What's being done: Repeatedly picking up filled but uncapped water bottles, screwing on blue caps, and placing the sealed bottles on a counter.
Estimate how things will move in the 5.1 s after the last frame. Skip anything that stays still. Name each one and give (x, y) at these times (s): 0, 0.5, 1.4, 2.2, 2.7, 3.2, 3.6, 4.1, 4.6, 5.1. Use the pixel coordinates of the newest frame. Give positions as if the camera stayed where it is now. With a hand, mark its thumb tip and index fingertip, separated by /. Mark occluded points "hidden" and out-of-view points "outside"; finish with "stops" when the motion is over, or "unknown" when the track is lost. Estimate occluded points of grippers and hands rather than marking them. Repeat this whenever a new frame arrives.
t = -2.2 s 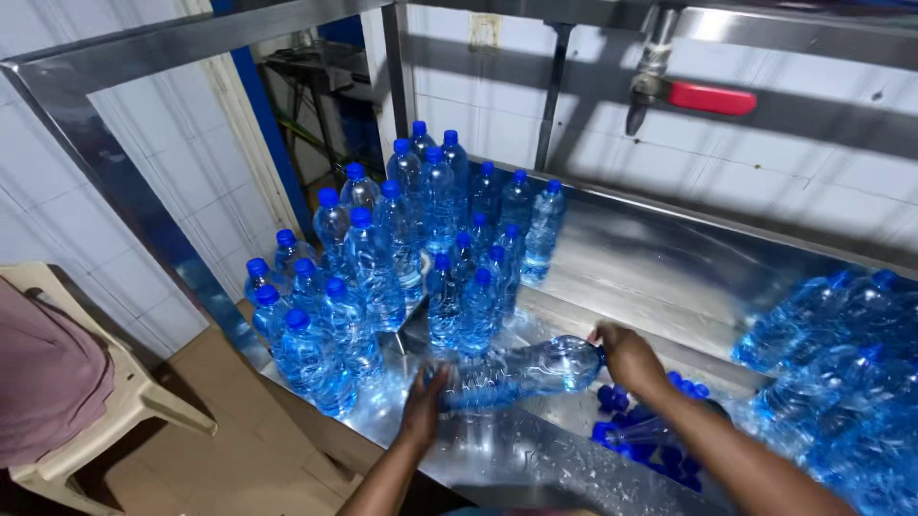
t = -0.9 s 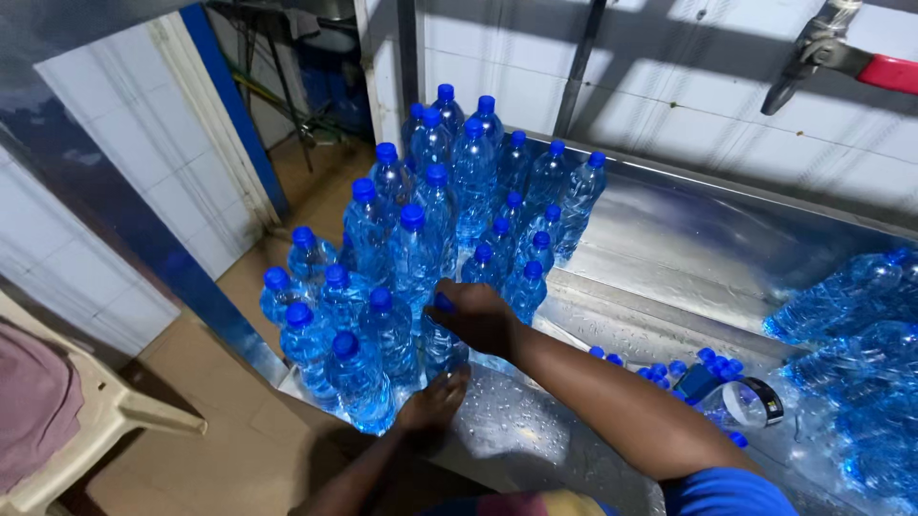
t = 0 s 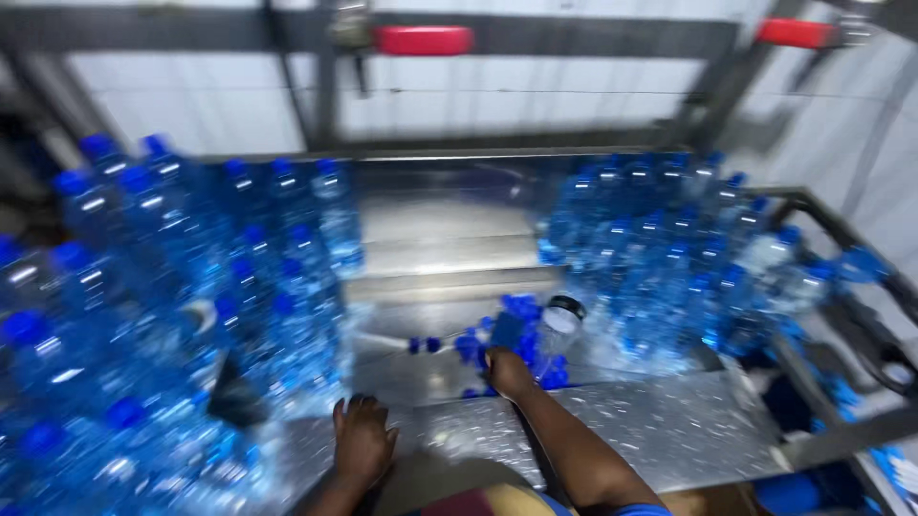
blue-capped water bottle: hidden (693, 310) (585, 379) (439, 416) (404, 413) (351, 456) (269, 502) (201, 515) outside outside
left hand: (396, 432)/(387, 421) (515, 389)/(506, 373) (464, 382)/(455, 381) (331, 418)/(353, 422) (302, 413)/(306, 402) (276, 445)/(292, 447) outside/(247, 498) (288, 504)/outside (326, 503)/outside (458, 394)/(440, 385)
right hand: (481, 375)/(490, 368) (677, 269)/(679, 273) (587, 306)/(565, 317) (491, 303)/(474, 305) (464, 314)/(471, 319) (439, 358)/(433, 341) (353, 335)/(384, 369) (252, 430)/(234, 405) (450, 360)/(442, 351) (697, 274)/(693, 267)

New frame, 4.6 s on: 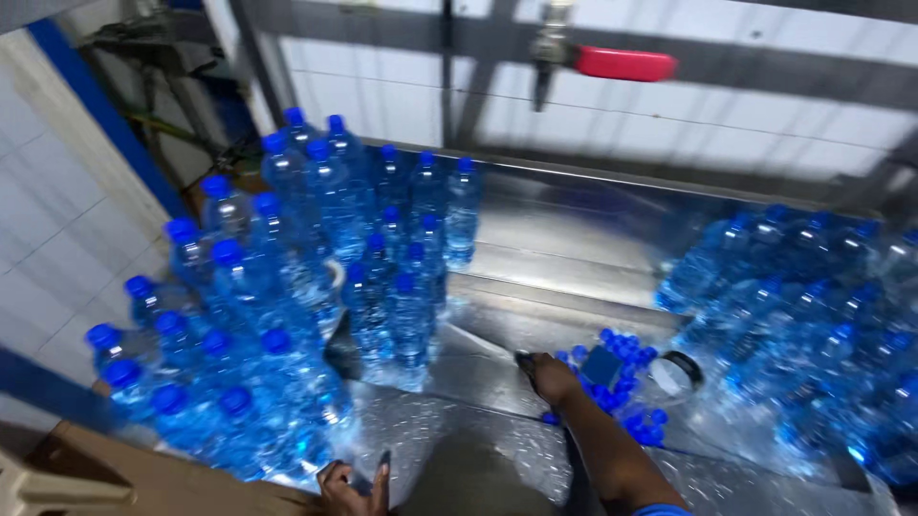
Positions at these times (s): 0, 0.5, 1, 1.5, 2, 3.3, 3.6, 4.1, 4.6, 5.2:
blue-capped water bottle: hidden outside outside (825, 488) (561, 403) (427, 356) (384, 341) (393, 334) stops
left hand: (384, 464)/(346, 470) (528, 407)/(512, 393) (589, 411)/(576, 396) (600, 414)/(606, 421) (479, 385)/(473, 378) (409, 437)/(411, 441) (421, 384)/(412, 370) (419, 376)/(415, 373) (493, 390)/(489, 401) (602, 406)/(607, 408)
right hand: (525, 372)/(518, 361) (852, 363)/(847, 353) outside (857, 431)/(884, 448) (670, 388)/(636, 366) (476, 266)/(473, 277) (372, 323)/(385, 310) (440, 326)/(447, 304) (575, 422)/(567, 415) (877, 369)/(861, 376)

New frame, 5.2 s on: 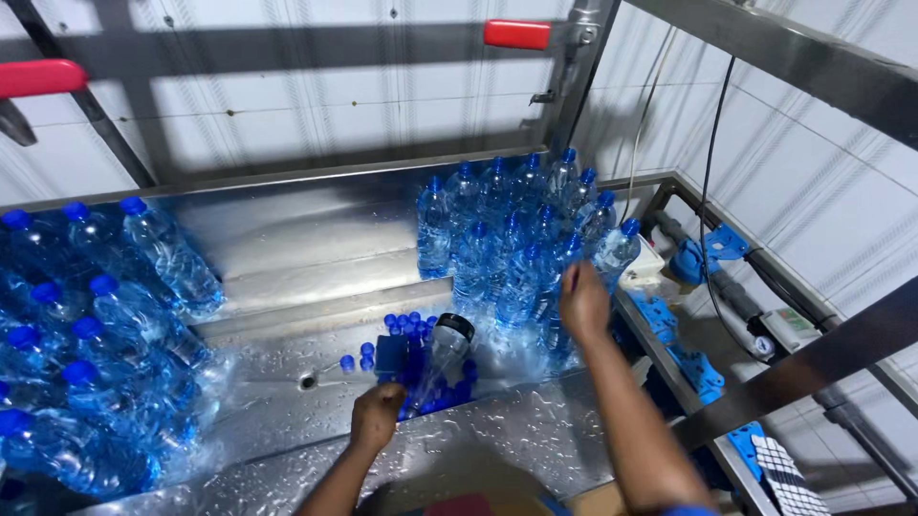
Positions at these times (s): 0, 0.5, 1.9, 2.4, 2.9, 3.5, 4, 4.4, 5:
blue-capped water bottle: (562, 327) (562, 317) (182, 485) outside outside outside stops
blue-capped water bottle: hidden hidden hidden hidden hidden hidden (489, 280) (480, 270) (438, 315)
left hand: (402, 392)/(409, 391) (405, 381)/(407, 382) (62, 508)/(118, 496) outside outside/(233, 486) (248, 505)/(235, 486) (332, 461)/(325, 447) (358, 438)/(350, 421) (354, 385)/(376, 385)
right hand: (568, 271)/(566, 279) (562, 289)/(566, 286) (297, 396)/(305, 360) (295, 376)/(315, 385) (47, 481)/(81, 463) (367, 340)/(371, 325) (441, 301)/(433, 294) (474, 226)/(477, 227) (460, 280)/(444, 267)

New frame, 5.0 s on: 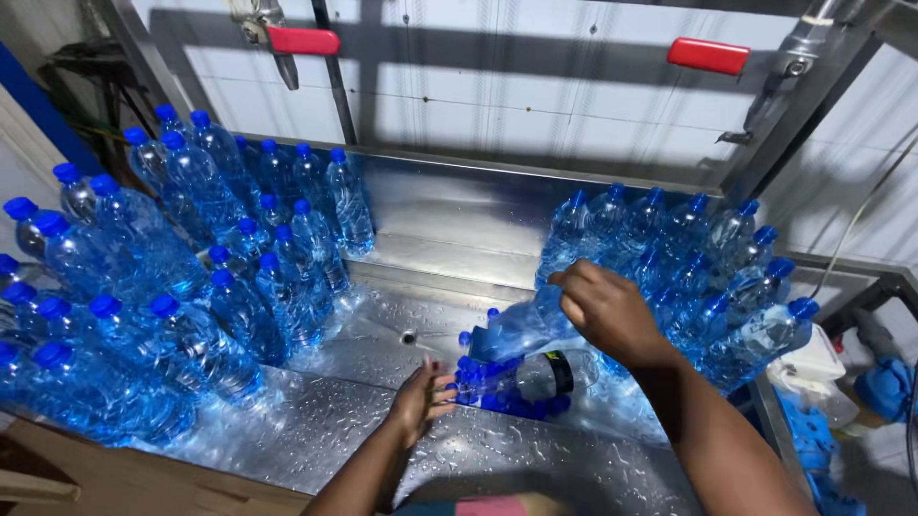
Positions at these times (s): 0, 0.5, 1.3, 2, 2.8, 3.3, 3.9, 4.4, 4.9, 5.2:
blue-capped water bottle: (528, 327) (446, 384) (370, 405) (452, 378) (406, 397) (412, 400) (420, 396) (418, 400) stops
left hand: (432, 360)/(452, 369) (381, 387)/(375, 379) (404, 430)/(353, 391) (453, 435)/(434, 370) (422, 434)/(422, 389) (422, 435)/(425, 384) (424, 435)/(428, 383) (421, 439)/(425, 384) (430, 449)/(399, 372) (442, 447)/(411, 382)
right hand: (560, 300)/(548, 283) (518, 328)/(495, 341) (333, 365)/(347, 356) (460, 352)/(466, 344) (387, 378)/(397, 340) (411, 365)/(386, 372) (411, 375)/(417, 365) (407, 357)/(415, 356) (353, 364)/(353, 372) (364, 367)/(366, 376)

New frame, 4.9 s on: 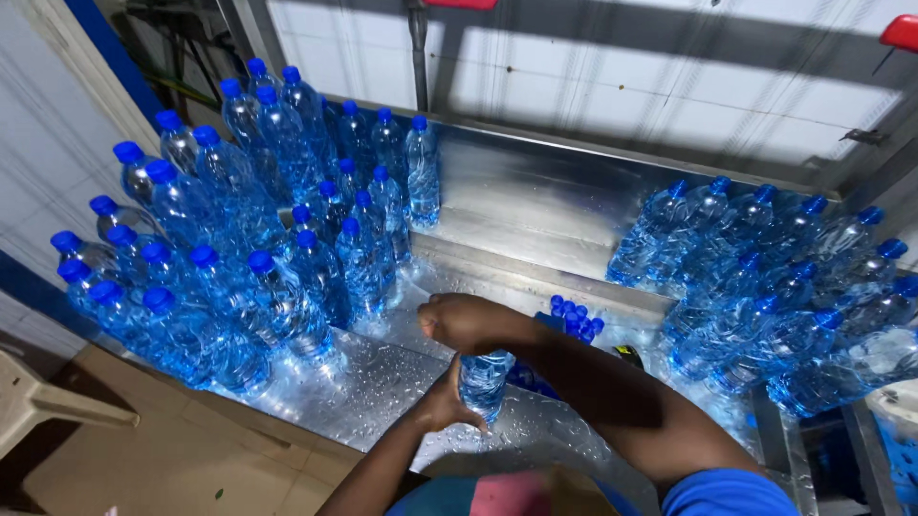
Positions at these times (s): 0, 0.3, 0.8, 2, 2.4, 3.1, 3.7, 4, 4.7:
blue-capped water bottle: (483, 376) (484, 380) (491, 379) (494, 389) (493, 392) (415, 368) (343, 390) (281, 376) (240, 354)
left hand: (491, 425)/(459, 346) (500, 425)/(470, 357) (500, 421)/(484, 376) (492, 433)/(479, 367) (406, 370)/(449, 384) (341, 368)/(341, 352) (304, 451)/(313, 401) (312, 426)/(331, 412) (336, 412)/(345, 404)
right hand: (428, 335)/(427, 342) (439, 339)/(440, 347) (453, 337)/(449, 344) (480, 353)/(497, 352) (582, 324)/(569, 335) (516, 323)/(509, 313) (471, 332)/(472, 363) (325, 336)/(308, 326) (352, 436)/(360, 389)

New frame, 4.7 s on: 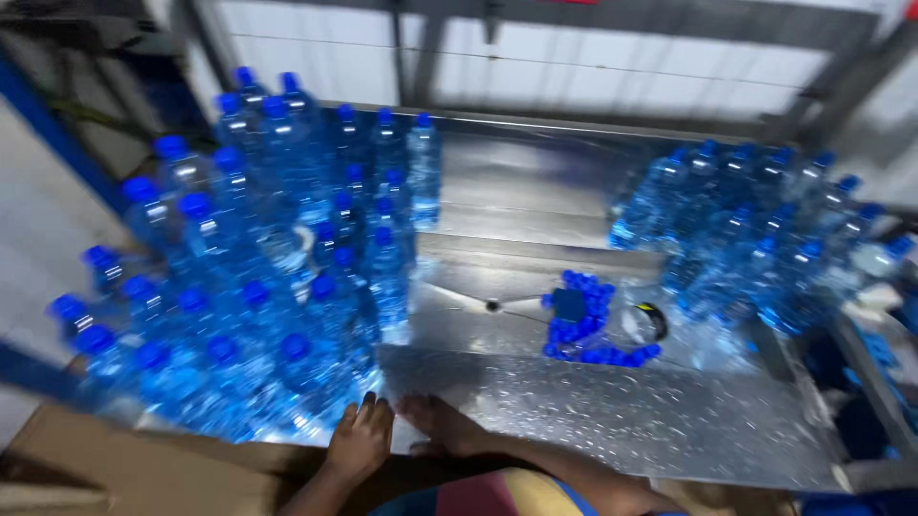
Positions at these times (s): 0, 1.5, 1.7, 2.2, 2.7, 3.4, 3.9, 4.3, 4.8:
blue-capped water bottle: hidden (732, 289) (715, 290) (631, 324) (551, 333) (520, 352) (506, 314) (497, 274) (466, 181)
left hand: (386, 426)/(391, 416) (605, 354)/(591, 339) (583, 357)/(578, 339) (564, 308)/(576, 325) (479, 335)/(479, 328) (448, 339)/(465, 351) (429, 315)/(441, 315) (477, 343)/(454, 301) (461, 347)/(449, 313)
right hand: (415, 444)/(408, 396) (718, 238)/(725, 233) (706, 254)/(708, 241) (699, 300)/(701, 299) (643, 288)/(628, 295) (583, 325)/(581, 323) (605, 273)/(603, 290) (547, 205)/(532, 217) (468, 147)/(476, 139)

